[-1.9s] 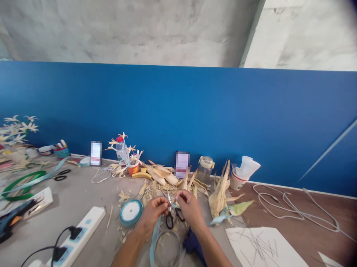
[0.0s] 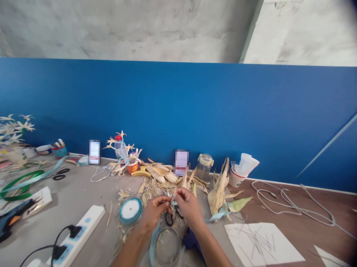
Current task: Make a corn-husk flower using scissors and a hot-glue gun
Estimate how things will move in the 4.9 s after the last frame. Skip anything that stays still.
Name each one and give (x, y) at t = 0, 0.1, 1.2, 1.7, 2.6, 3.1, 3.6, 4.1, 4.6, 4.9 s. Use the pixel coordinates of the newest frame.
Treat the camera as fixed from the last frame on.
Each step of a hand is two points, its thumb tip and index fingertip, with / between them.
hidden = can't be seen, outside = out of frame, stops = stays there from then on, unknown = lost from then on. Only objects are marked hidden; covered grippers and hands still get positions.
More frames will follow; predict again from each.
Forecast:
small corn-husk flower piece: (171, 200) (171, 199) (169, 197) (168, 197) (169, 198) (169, 198) (165, 197) (163, 195) stops
left hand: (171, 202)/(172, 201) (170, 201)/(172, 200) (169, 202)/(169, 201) (169, 202)/(168, 200) (168, 200)/(168, 199) (170, 201)/(171, 201) (167, 202)/(166, 203) (165, 201)/(164, 200) stops
right hand: (175, 194)/(174, 197) (176, 191)/(175, 195) (171, 198)/(171, 202) (169, 203)/(169, 203) (174, 203)/(173, 205) (172, 202)/(172, 204) (169, 199)/(168, 199) (168, 199)/(167, 201) (167, 197)/(166, 202) (168, 195)/(167, 202)

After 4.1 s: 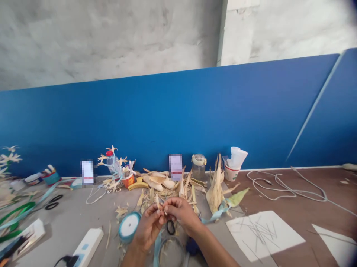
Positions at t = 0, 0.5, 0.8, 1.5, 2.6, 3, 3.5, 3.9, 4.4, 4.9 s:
small corn-husk flower piece: (159, 204) (158, 203) (158, 203) (159, 203) (164, 205) stops
left hand: (162, 210)/(161, 210) (162, 210)/(160, 208) (163, 211)/(161, 207) (163, 211)/(162, 210) (166, 207)/(166, 206) (167, 209)/(168, 208) (168, 208)/(169, 208) (169, 209)/(171, 210) (170, 208)/(173, 208) (168, 206)/(170, 210)
right hand: (164, 207)/(164, 209) (164, 206)/(163, 211) (164, 204)/(164, 211) (165, 207)/(164, 206) (170, 205)/(170, 210) (173, 203)/(171, 208) stops

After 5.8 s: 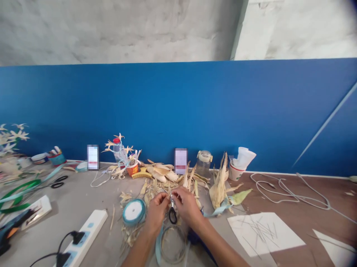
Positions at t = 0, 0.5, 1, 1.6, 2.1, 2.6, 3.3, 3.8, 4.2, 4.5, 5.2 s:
small corn-husk flower piece: (170, 194) (170, 194) (170, 194) (167, 194) (163, 194) (162, 193) (164, 193) stops
blue hot-glue gun: (193, 236) (193, 236) (193, 236) (193, 236) (197, 228) (195, 223) (183, 204) (183, 209) stops
right hand: (174, 196)/(170, 196) (174, 196)/(172, 198) (175, 195)/(172, 197) (185, 199)/(183, 201) (201, 242)/(201, 226) (204, 237)/(199, 231) (180, 216)/(179, 212) (179, 217)/(180, 217) stops

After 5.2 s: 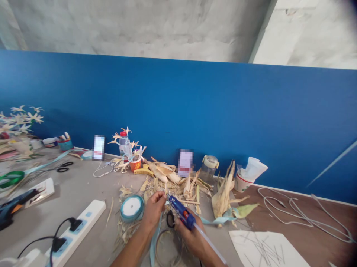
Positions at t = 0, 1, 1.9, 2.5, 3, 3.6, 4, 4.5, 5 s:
blue hot-glue gun: (182, 212) hidden (184, 212) (183, 211) (181, 211) (181, 211) (183, 211) (190, 207) (202, 233)

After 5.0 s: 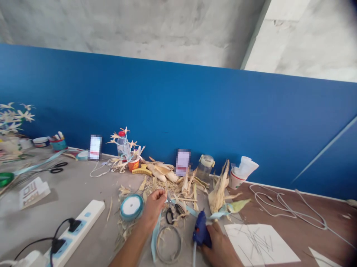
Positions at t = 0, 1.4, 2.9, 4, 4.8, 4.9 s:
small corn-husk flower piece: (166, 193) (173, 199) (179, 198) (176, 196) stops
left hand: (168, 193)/(166, 197) (176, 200)/(169, 205) (178, 200)/(178, 204) (178, 199)/(175, 204) stops
right hand: (206, 245)/(203, 237) (173, 200)/(173, 201) (180, 193)/(181, 200) (174, 198)/(177, 197) (176, 198)/(176, 202) (176, 198)/(175, 202)

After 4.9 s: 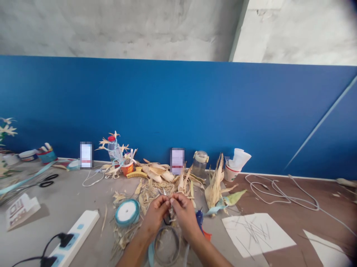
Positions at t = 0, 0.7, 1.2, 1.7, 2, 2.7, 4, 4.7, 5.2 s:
small corn-husk flower piece: (170, 198) (170, 199) (170, 199) (169, 199) (169, 197) (174, 200) (173, 204) (171, 199) (155, 201)
left hand: (171, 200)/(170, 205) (174, 202)/(173, 206) (175, 202)/(174, 208) (173, 200)/(171, 206) (170, 199)/(169, 203) (176, 205)/(174, 203) (172, 204)/(171, 209) (169, 201)/(168, 205) (154, 190)/(155, 194)
right hand: (170, 199)/(170, 203) (172, 199)/(173, 204) (172, 199)/(174, 205) (171, 200)/(172, 205) (173, 196)/(173, 192) (177, 194)/(176, 198) (175, 202)/(176, 203) (177, 199)/(176, 196) (173, 198)/(172, 200)

